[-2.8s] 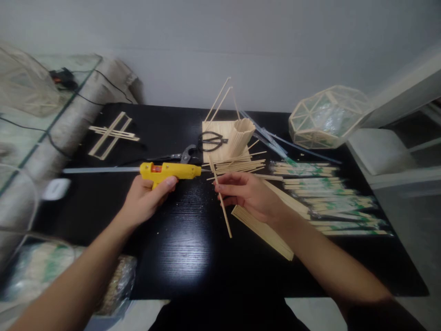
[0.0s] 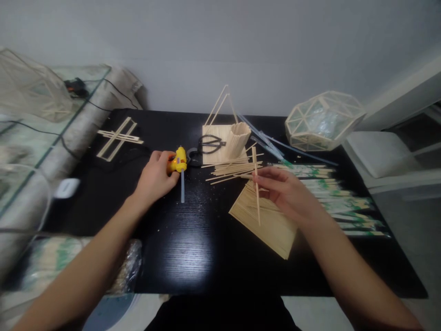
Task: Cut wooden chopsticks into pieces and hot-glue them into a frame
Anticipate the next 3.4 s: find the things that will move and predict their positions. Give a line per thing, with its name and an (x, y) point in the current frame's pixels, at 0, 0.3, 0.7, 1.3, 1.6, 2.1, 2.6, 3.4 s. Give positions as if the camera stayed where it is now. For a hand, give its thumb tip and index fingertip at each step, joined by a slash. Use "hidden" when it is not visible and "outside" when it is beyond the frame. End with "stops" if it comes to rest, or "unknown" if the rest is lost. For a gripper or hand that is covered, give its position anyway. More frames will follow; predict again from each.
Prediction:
wooden chopstick with a short piece attached: (257, 187) (268, 189) (265, 190) (262, 194) (261, 194) (264, 198) (251, 205) (228, 223)
plain wooden chopstick: hidden hidden hidden hidden hidden hidden (212, 194) (221, 224)
plastic bag of wrapped chopsticks: (81, 265) (83, 264) (115, 244) (122, 241) stops
left hand: (174, 172)/(175, 156) (170, 169)/(174, 157) (216, 174)/(223, 169) (221, 167)/(216, 176) (214, 173)/(213, 174) (211, 166)/(212, 168) (211, 204)/(212, 204) (223, 231)/(222, 240)
right hand: (253, 178)/(255, 174) (265, 182)/(266, 178) (263, 184)/(264, 180) (260, 187)/(260, 184) (259, 187)/(259, 184) (262, 190)/(261, 187) (249, 199)/(250, 196) (223, 222)/(226, 211)

